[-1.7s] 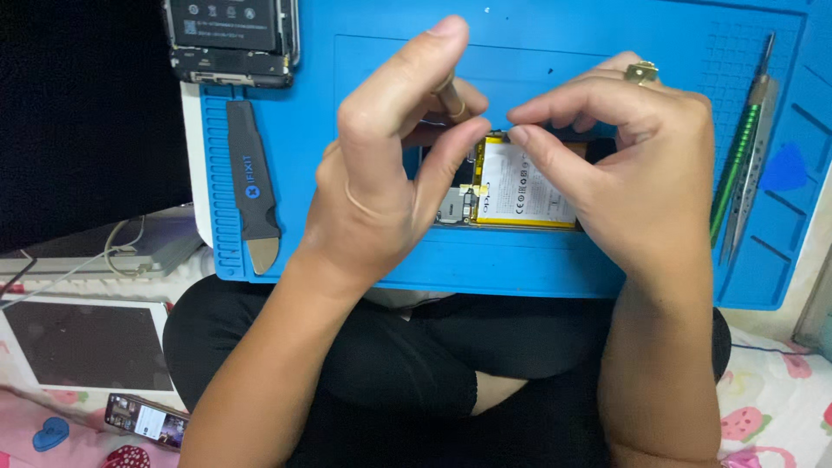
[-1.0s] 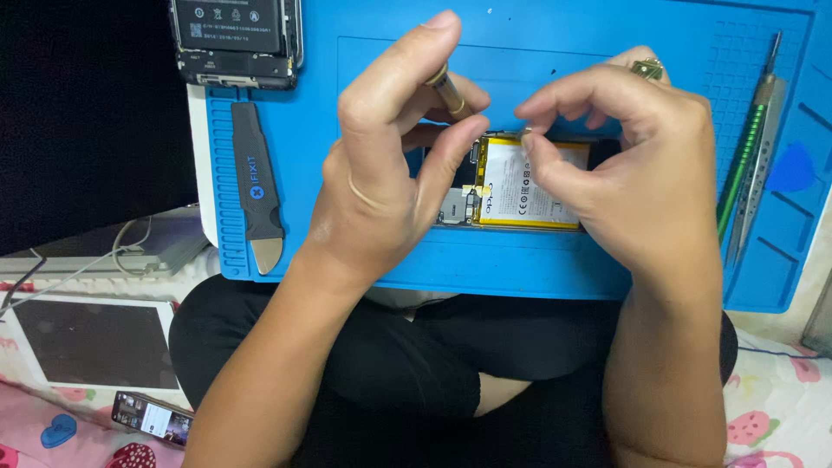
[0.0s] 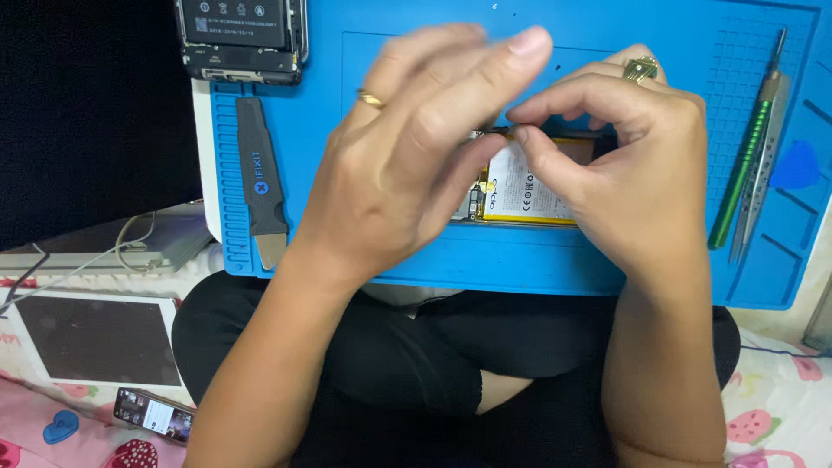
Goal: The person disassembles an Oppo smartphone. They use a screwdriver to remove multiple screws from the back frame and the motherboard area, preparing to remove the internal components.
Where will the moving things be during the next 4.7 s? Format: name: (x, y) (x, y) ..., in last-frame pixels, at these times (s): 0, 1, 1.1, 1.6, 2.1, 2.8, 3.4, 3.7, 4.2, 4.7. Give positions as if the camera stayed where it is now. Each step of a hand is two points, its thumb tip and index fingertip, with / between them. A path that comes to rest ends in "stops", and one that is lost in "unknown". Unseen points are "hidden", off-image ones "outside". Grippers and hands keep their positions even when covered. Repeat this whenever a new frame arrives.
gold precision screwdriver: (463, 94) (475, 100) (464, 96) (390, 62) (391, 60) (398, 60) (400, 59) (388, 58) (367, 51) (373, 50)
left hand: (506, 129)/(517, 56) (492, 105)/(474, 49) (487, 112)/(456, 46) (432, 87)/outside (436, 95)/(354, 3) (438, 97)/outside (443, 100)/outside (432, 94)/outside (419, 87)/(300, 3) (422, 87)/(301, 2)
right hand: (522, 121)/(516, 122) (524, 115)/(516, 119) (520, 118)/(512, 122) (486, 130)/(479, 139) (486, 130)/(479, 125) (489, 133)/(491, 121) (480, 135)/(485, 129) (502, 125)/(504, 135) (499, 152)/(493, 161) (525, 144)/(522, 131)

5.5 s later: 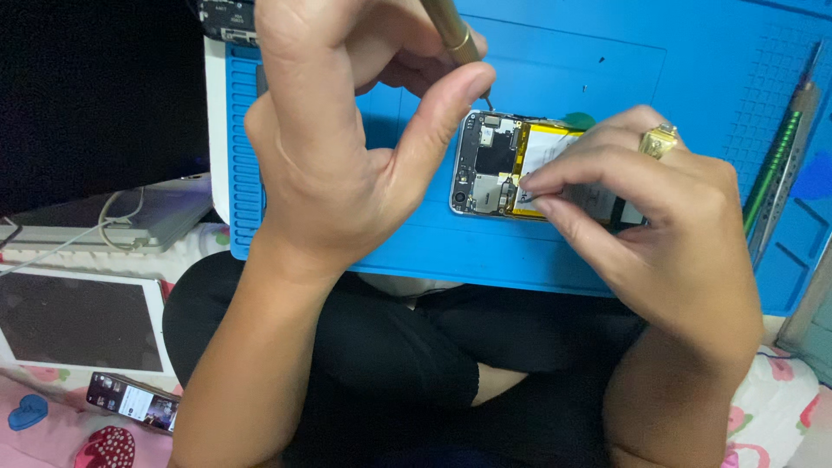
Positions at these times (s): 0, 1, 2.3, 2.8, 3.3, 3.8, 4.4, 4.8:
gold precision screwdriver: (452, 31) (437, 22) outside (493, 95) (523, 147) (480, 134) (482, 102) (491, 103)
small metal bracket: (526, 198) (566, 145) (585, 133) (571, 137) (567, 130) (580, 125) hidden hidden
left hand: (479, 68)/outside (455, 38)/outside (416, 30)/outside (479, 95)/(506, 91) (555, 166)/(560, 135) (491, 120)/(509, 116) (483, 110)/(481, 116) (490, 114)/(467, 123)
right hand: (528, 189)/(530, 186) (582, 141)/(604, 126) (574, 137)/(623, 120) (563, 153)/(623, 96) (556, 168)/(603, 127) (570, 123)/(592, 105) (520, 143)/(533, 113) (520, 140)/(535, 113)

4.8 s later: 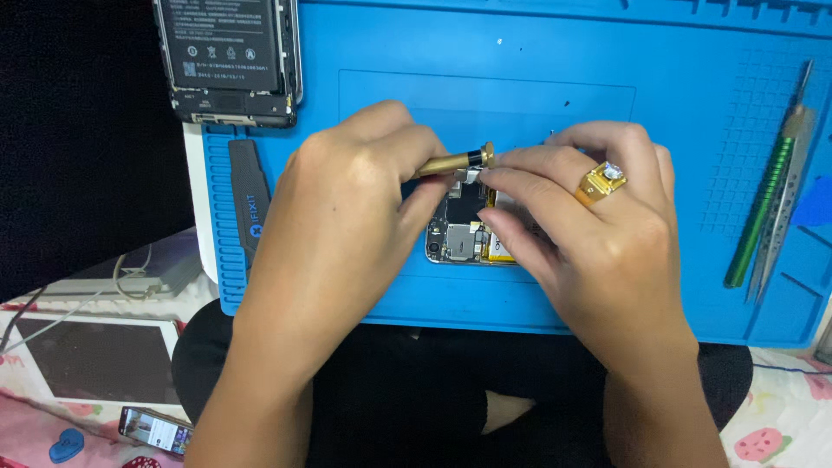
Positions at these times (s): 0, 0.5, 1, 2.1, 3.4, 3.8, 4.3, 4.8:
gold precision screwdriver: (446, 165) (459, 168) (445, 163) (415, 149) hidden (424, 161) (423, 155) (423, 149)
small metal bracket: hidden hidden hidden hidden (548, 129) (553, 138) (534, 137) (527, 135)
left hand: (446, 174)/(423, 187) (438, 181)/(424, 195) (446, 179)/(433, 181) (416, 160)/(425, 164) (463, 178)/(388, 105) (401, 145)/(445, 157) (482, 191)/(477, 144) (477, 154)/(447, 117)
right hand: (478, 198)/(490, 172) (482, 192)/(478, 178) (461, 163)/(472, 168) (463, 157)/(471, 164) (540, 128)/(546, 150) (559, 124)/(560, 141) (533, 123)/(544, 137) (538, 123)/(536, 139)

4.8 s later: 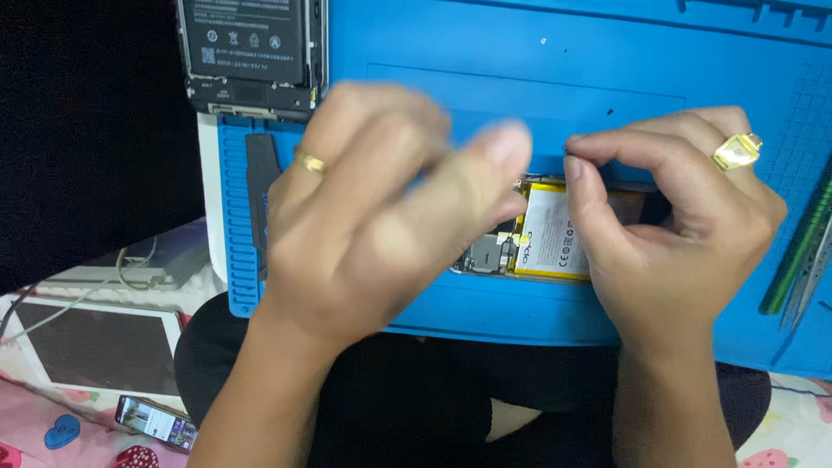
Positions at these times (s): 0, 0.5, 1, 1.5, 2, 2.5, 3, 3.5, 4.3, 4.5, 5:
gold precision screwdriver: (468, 162) (473, 155) (478, 151) (354, 78) (398, 97) (444, 117) hidden hidden (465, 178) (447, 163) (404, 124)
small metal bracket: (567, 147) (565, 147) (558, 150) (539, 168) (531, 170) (531, 169) (532, 168) (527, 172) (531, 195) stops
left hand: (522, 168)/(505, 131) (470, 171)/(489, 67) (496, 153)/(492, 87) (390, 102)/(355, 43) (435, 134)/(342, 21) (473, 152)/(441, 53) (505, 178)/(509, 122) (477, 162)/(508, 116) (492, 175)/(505, 129) (478, 164)/(500, 112) (482, 160)/(532, 119)
right hand: (580, 134)/(578, 152) (580, 133)/(576, 149) (569, 137)/(576, 154) (548, 160)/(563, 152) (543, 163)/(561, 158) (542, 162)/(557, 156) (545, 162)/(561, 160) (541, 163)/(544, 164) (535, 195)/(595, 173) (537, 186)/(584, 171) (538, 182)/(581, 169)

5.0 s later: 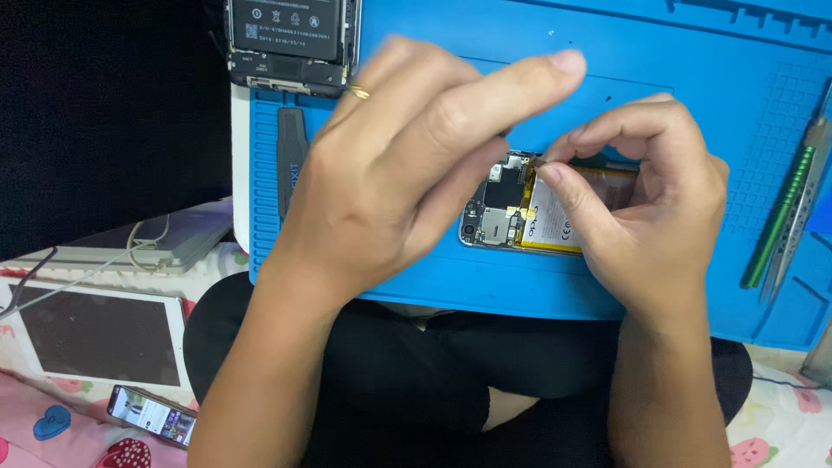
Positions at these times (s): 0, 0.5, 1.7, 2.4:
gold precision screwdriver: (440, 84) (403, 50) (494, 144) hidden
left hand: (505, 119)/(555, 74) (426, 69)/(416, 31) (502, 179)/(517, 95) (522, 188)/(553, 162)

